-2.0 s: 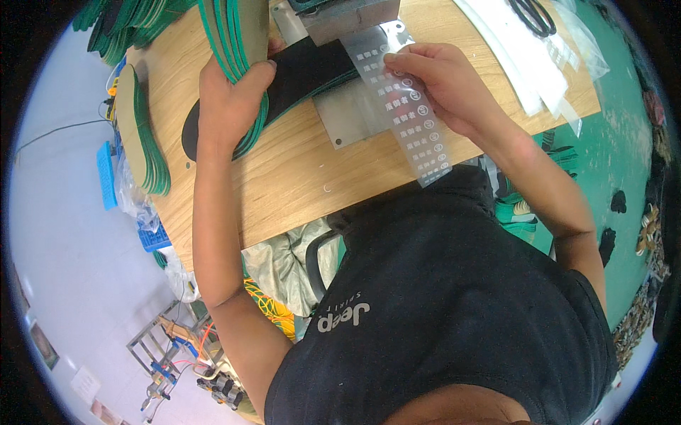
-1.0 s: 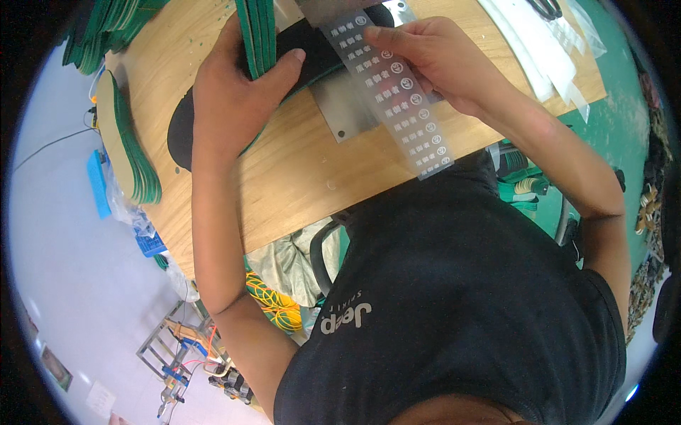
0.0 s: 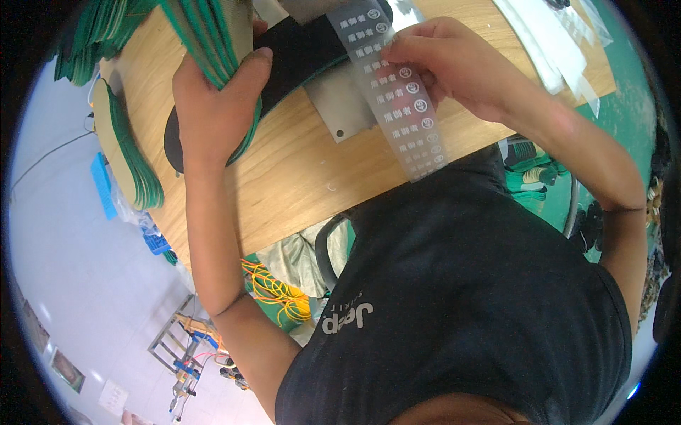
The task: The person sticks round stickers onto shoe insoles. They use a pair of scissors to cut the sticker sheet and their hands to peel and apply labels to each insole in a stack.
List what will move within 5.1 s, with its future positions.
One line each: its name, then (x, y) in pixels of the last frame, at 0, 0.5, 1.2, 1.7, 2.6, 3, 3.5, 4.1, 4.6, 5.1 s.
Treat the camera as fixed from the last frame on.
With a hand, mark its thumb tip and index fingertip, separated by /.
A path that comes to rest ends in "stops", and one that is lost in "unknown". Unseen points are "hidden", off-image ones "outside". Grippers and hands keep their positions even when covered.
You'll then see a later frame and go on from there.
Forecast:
left hand: (263, 52)/(255, 29) (251, 50)/(244, 27) (234, 50)/(231, 17) (237, 49)/(201, 21) (241, 51)/(231, 21) (241, 47)/(226, 17) (243, 44)/(229, 16) (243, 41)/(235, 15) (258, 41)/(255, 22) (261, 41)/(257, 23)
right hand: (384, 45)/(381, 65) (379, 54)/(375, 67) (384, 46)/(381, 66) (388, 45)/(386, 60) (385, 47)/(392, 76) (382, 52)/(398, 77) (381, 51)/(398, 76) (382, 49)/(398, 78) (381, 46)/(389, 70) (384, 47)/(390, 72)

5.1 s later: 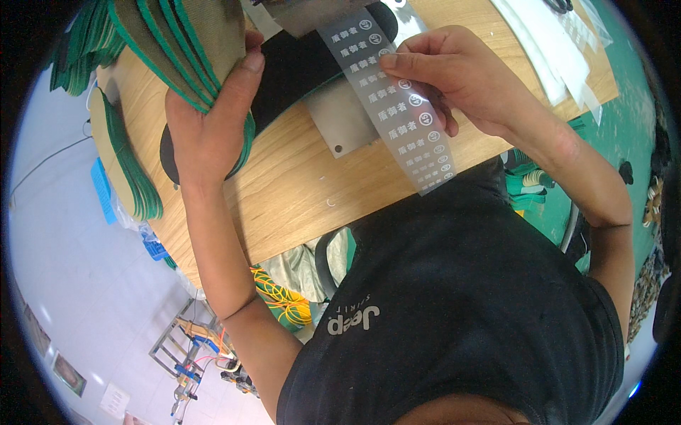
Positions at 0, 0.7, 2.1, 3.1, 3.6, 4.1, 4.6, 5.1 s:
stack of black and green insoles: (257, 83) (259, 84) (230, 93) (246, 85) (261, 73) (226, 89) (228, 88) (233, 88)
clear strip of printed labels: (392, 99) (398, 108) (400, 94) (394, 109) (436, 97) (394, 92) (391, 96) (389, 99)
left hand: (255, 54)/(252, 34) (257, 59)/(249, 34) (193, 91)/(174, 71) (234, 84)/(208, 66) (296, 97)/(255, 47) (197, 93)/(173, 78) (209, 91)/(177, 76) (212, 87)/(179, 71)
right hand: (383, 58)/(390, 83) (380, 55)/(385, 78) (385, 49)/(393, 74) (375, 54)/(381, 80) (444, 40)/(433, 57) (387, 41)/(390, 60) (380, 40)/(389, 67) (379, 54)/(396, 84)

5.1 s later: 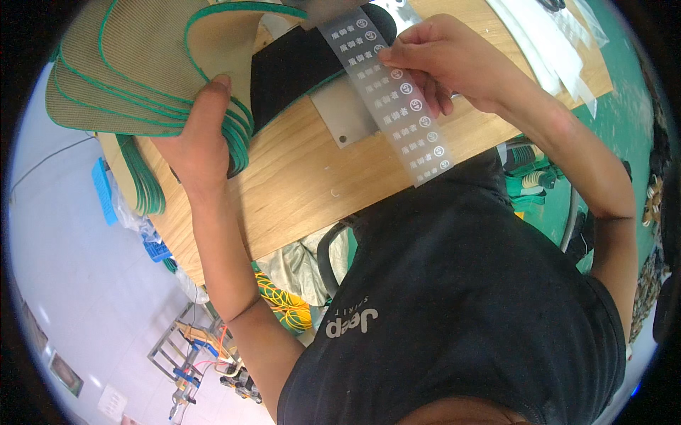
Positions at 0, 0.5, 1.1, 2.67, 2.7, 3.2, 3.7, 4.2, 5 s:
stack of black and green insoles: (243, 79) (245, 79) (273, 63) (232, 80) (233, 81) (238, 80) (241, 80) (249, 75) (268, 63)
clear strip of printed labels: (392, 93) (392, 91) (392, 105) (398, 92) (399, 93) (396, 92) (396, 91) (401, 103) (438, 86)
left hand: (223, 76)/(191, 61) (228, 75)/(198, 62) (309, 95)/(277, 46) (208, 91)/(178, 73) (208, 90)/(179, 73) (213, 82)/(185, 68) (218, 80)/(180, 64) (238, 84)/(202, 65) (276, 99)/(242, 62)
right hand: (382, 50)/(398, 79) (383, 50)/(398, 78) (386, 53)/(394, 78) (389, 50)/(404, 77) (389, 51)/(404, 78) (392, 56)/(409, 82) (394, 54)/(409, 82) (390, 50)/(409, 82) (444, 18)/(442, 44)

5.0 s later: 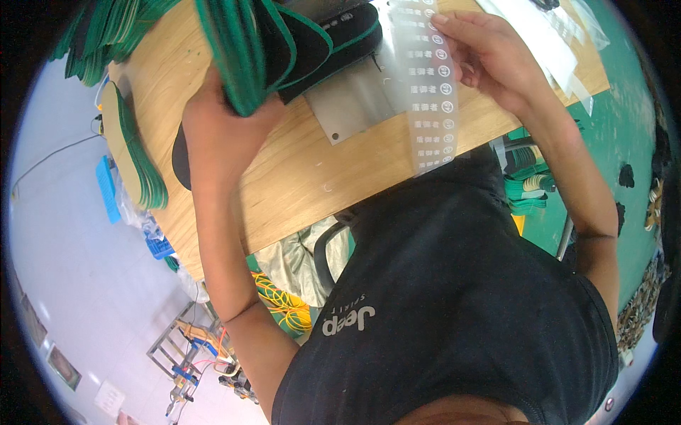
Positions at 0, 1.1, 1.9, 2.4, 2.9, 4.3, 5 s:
stack of black and green insoles: (266, 66) (223, 92) (229, 90) (231, 90) (261, 71) (219, 91) (227, 90)
clear strip of printed labels: (428, 85) (389, 92) (388, 95) (389, 95) (389, 102) (385, 95) (388, 95)
left hand: (273, 99)/(242, 64) (199, 105)/(170, 90) (204, 93)/(175, 82) (204, 92)/(181, 83) (258, 89)/(220, 56) (195, 95)/(163, 80) (204, 93)/(173, 79)
right hand: (432, 19)/(431, 44) (385, 45)/(400, 71) (386, 53)/(400, 79) stops

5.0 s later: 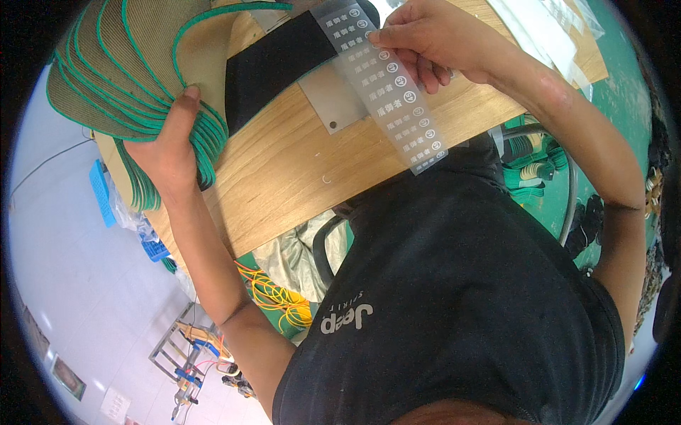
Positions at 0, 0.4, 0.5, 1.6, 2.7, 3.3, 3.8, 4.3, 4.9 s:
stack of black and green insoles: (217, 81) (218, 82) (217, 82) (243, 77) (236, 195) hidden hidden outside outside
clear strip of printed labels: (385, 83) (385, 84) (385, 83) (444, 66) (504, 152) stops
stack of tan-backed green insoles: (129, 174) (129, 174) (129, 174) (129, 174) (129, 174) (129, 174) (112, 159) (83, 206) (190, 166)
left hand: (193, 86)/(160, 73) (192, 88)/(169, 77) (190, 87)/(168, 76) (239, 100)/(193, 59) (226, 242)/(169, 231) (98, 190)/(97, 189) (113, 147)/(120, 149) (96, 163)/(98, 162) (154, 204)/(162, 131)
right hand: (382, 35)/(401, 64) (386, 37)/(404, 66) (383, 36)/(401, 64) outside (270, 193)/(226, 163) unknown

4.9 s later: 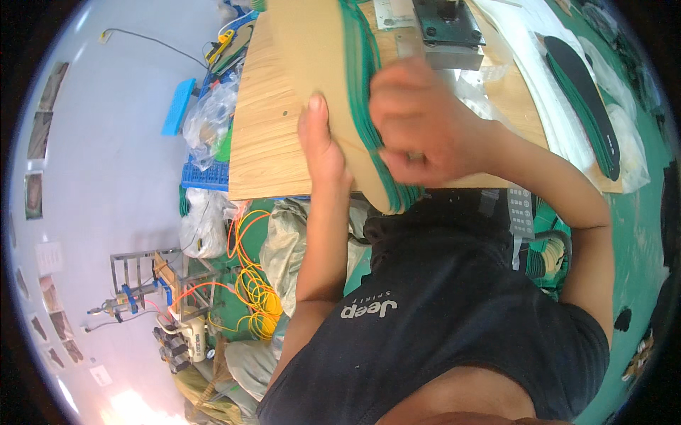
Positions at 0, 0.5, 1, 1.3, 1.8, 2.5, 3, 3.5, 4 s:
stack of tan-backed green insoles: (340, 96) (245, 132) (271, 194) (358, 121) (395, 134) (390, 133) (398, 137) (418, 135) (423, 130)
left hand: (301, 97)/(325, 74) (176, 165)/(197, 119) (264, 180)/(293, 132) (238, 175)/(217, 114) (351, 159)/(330, 106) (344, 169)/(321, 104) (345, 164)/(319, 118) (357, 161)/(332, 118) (296, 126)/(304, 106)
right hand: (390, 150)/(401, 142) (437, 218)/(405, 207) (321, 226)/(290, 156) (330, 155)/(315, 109) (468, 138)/(463, 99) (452, 139)/(442, 85) (468, 144)/(461, 96) (483, 154)/(479, 101) (492, 153)/(493, 94)

